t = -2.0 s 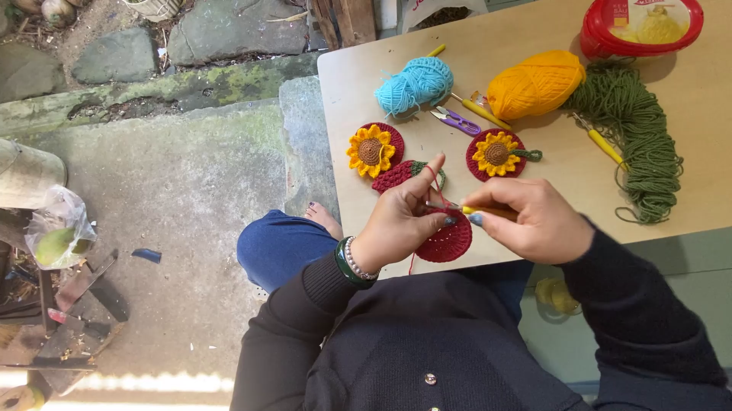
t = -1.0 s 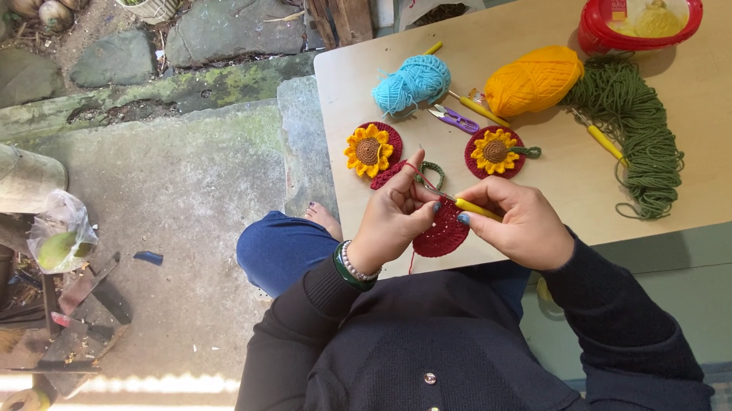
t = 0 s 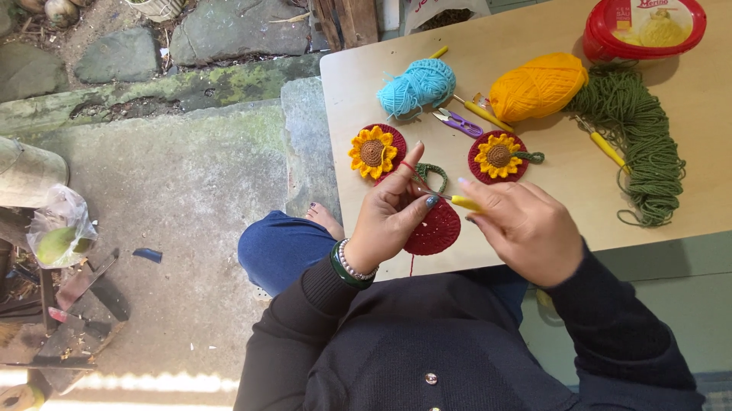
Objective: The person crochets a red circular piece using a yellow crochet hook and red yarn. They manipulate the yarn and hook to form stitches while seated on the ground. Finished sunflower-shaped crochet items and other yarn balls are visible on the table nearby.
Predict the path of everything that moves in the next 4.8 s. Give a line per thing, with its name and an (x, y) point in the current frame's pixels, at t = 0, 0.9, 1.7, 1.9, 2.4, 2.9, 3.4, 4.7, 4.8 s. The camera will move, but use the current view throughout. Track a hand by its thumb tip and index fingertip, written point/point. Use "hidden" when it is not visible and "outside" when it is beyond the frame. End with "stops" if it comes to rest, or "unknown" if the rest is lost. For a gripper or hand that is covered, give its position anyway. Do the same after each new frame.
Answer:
yellow crochet hook: (475, 205) (487, 208) (495, 213) (495, 203) (517, 195) (534, 206) (496, 249) (522, 250) (520, 233)
red crochet circle with working yarn: (432, 227) (440, 222) (445, 220) (451, 213) (445, 237) (444, 239) (442, 217) stops
left hand: (431, 199)/(417, 146) (438, 201)/(421, 156) (449, 213)/(441, 158) (451, 210)/(432, 159) (449, 234)/(450, 172) (449, 231)/(459, 176) (442, 217)/(443, 162) (436, 216)/(454, 171) (438, 217)/(461, 183)
right hand: (474, 212)/(461, 184) (489, 208)/(484, 194) (479, 207)/(483, 196) (487, 200)/(491, 193) (511, 197)/(504, 193) (509, 213)/(505, 206) (478, 236)/(475, 227) (495, 248)/(495, 239) (511, 233)/(503, 224)

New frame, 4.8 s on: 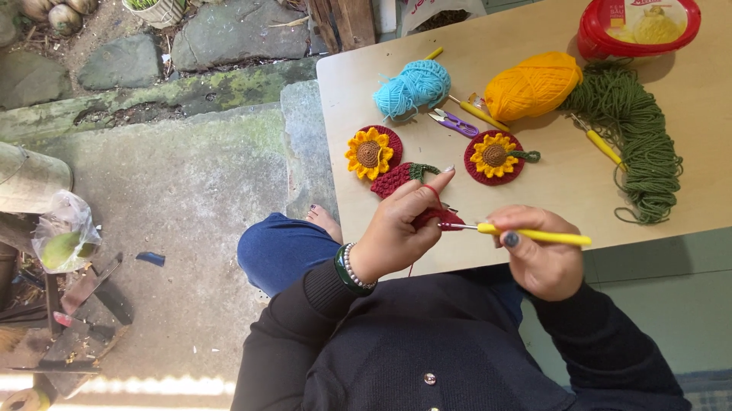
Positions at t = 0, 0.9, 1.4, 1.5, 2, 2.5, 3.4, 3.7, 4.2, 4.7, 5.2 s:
yellow crochet hook: (515, 233) (501, 189) (489, 192) (485, 192) (476, 197) (526, 155) (487, 194) (476, 192) (477, 203) (481, 216) (517, 232)
red crochet circle with working yarn: (439, 218) (443, 216) (438, 219) (435, 218) (422, 216) (446, 150) (430, 217) (428, 216) (431, 204) (431, 222) (425, 235)
left hand: (433, 218)/(455, 184) (448, 213)/(458, 167) (449, 210)/(439, 155) (448, 211)/(439, 158) (434, 205)/(424, 150) (466, 168)/(462, 89) (446, 212)/(436, 139) (436, 203)/(420, 141) (436, 191)/(410, 141) (437, 206)/(421, 152) (440, 228)/(440, 213)
right hand: (505, 232)/(498, 224) (496, 182)/(491, 177) (485, 185)/(479, 179) (483, 185)/(478, 178) (474, 188)/(470, 182) (526, 149)/(521, 135) (481, 189)/(476, 184) (473, 186)/(467, 180) (476, 198)/(466, 187) (481, 224)/(472, 209) (510, 242)/(497, 231)

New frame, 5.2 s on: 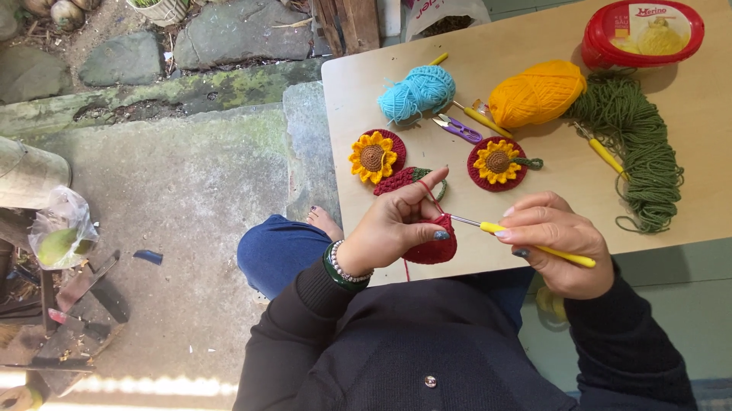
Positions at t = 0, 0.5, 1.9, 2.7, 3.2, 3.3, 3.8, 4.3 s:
yellow crochet hook: (523, 239) (499, 222) (522, 205) (500, 207) (498, 202) (493, 204) (490, 215) (489, 209)
red crochet circle with working yarn: (430, 240) (443, 236) (458, 215) (444, 217) (446, 221) (444, 218) (442, 233) (437, 225)
left hand: (444, 234)/(446, 218) (460, 228)/(450, 158) (468, 216)/(471, 176) (442, 205)/(413, 137) (450, 218)/(414, 145) (445, 212)/(406, 141) (416, 199)/(402, 135) (446, 216)/(399, 140)
right hand: (515, 249)/(503, 238) (504, 224)/(486, 212) (531, 203)/(513, 190) (510, 202)/(493, 197) (510, 197)/(493, 189) (505, 199)/(487, 191) (499, 208)/(479, 206) (503, 205)/(483, 196)

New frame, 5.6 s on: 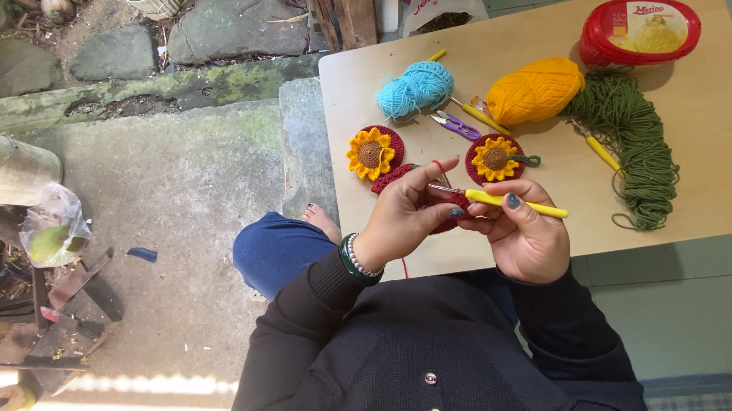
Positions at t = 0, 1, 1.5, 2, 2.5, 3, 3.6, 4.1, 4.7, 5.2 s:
yellow crochet hook: (499, 201) (503, 229) (530, 252) (526, 260) (532, 272) (517, 275) (515, 280) (523, 284) (502, 235) (506, 228)
red crochet circle with working yarn: (447, 211) (446, 222) (444, 234) (443, 236) (440, 241) (450, 243) (445, 251) (435, 248) (459, 237) (453, 233)
left hand: (466, 215)/(459, 159) (456, 216)/(445, 159) (454, 235)/(466, 205) (457, 243)/(469, 191) (447, 246)/(476, 203) (464, 251)/(483, 199) (458, 262)/(475, 194) (446, 251)/(473, 205) (475, 243)/(470, 175) (465, 229)/(446, 154)
right hand: (513, 198)/(495, 187) (502, 237)/(490, 220) (525, 258)/(512, 248) (517, 264)/(509, 255) (531, 282)/(512, 274) (514, 278)/(503, 275) (510, 287)/(496, 283) (520, 288)/(506, 286) (507, 239)/(492, 226) (508, 222)/(495, 213)

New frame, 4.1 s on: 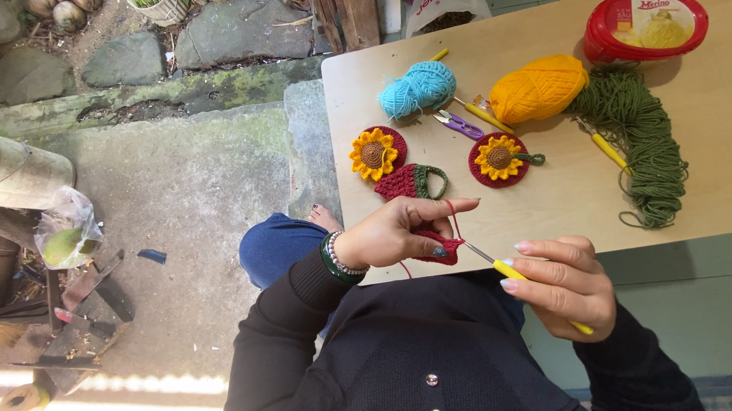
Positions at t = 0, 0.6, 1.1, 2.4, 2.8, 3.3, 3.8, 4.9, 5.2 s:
yellow crochet hook: (526, 284) (505, 235) (510, 227) (502, 233) (502, 232) (498, 238) (521, 214) (524, 203) (518, 210)
red crochet circle with working yarn: (437, 248) (462, 237) (456, 233) (455, 233) (455, 240) (461, 226) (472, 232) (490, 247) (479, 253)
left hand: (448, 251)/(475, 205) (478, 243)/(472, 175) (468, 229)/(447, 154) (457, 226)/(437, 160) (460, 237)/(454, 176) (460, 218)/(420, 154) (456, 238)/(461, 207) (452, 244)/(468, 223) (445, 237)/(470, 218)
right hand: (523, 288)/(508, 286) (510, 239)/(495, 226) (511, 222)/(498, 213) (498, 231)/(488, 220) (497, 228)/(485, 218) (493, 236)/(484, 221) (508, 215)/(496, 201) (531, 204)/(514, 197) (525, 210)/(508, 205)

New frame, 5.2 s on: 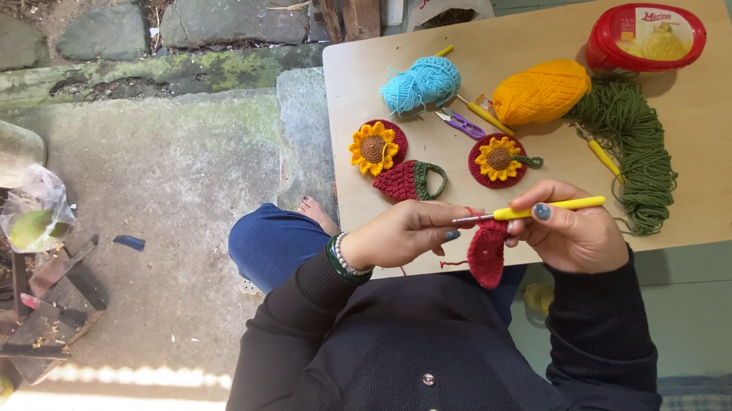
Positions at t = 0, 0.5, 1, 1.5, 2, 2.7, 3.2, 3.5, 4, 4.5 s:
yellow crochet hook: (530, 211) (537, 200) (529, 193) (520, 208) (522, 218) (515, 217) (538, 231) (527, 233) (557, 248) (550, 235)
red crochet circle with working yarn: (487, 252) (491, 240) (481, 232) (470, 221) (464, 215) (471, 214) (465, 228) (466, 236) (457, 232) (455, 236)
left hand: (454, 235)/(480, 217) (434, 215)/(475, 200) (442, 225)/(483, 186) (477, 222)/(472, 173) (467, 205)/(466, 160) (475, 210)/(478, 174) (471, 229)/(477, 181) (472, 234)/(481, 197) (463, 231)/(485, 206) (465, 231)/(479, 190)
right hand: (537, 212)/(519, 206) (542, 198)/(523, 194) (532, 193)/(515, 188) (520, 209)/(508, 193) (528, 221)/(514, 209) (518, 226)/(514, 206) (539, 244)/(528, 231) (533, 245)/(517, 233) (556, 254)/(535, 244) (552, 239)/(530, 228)

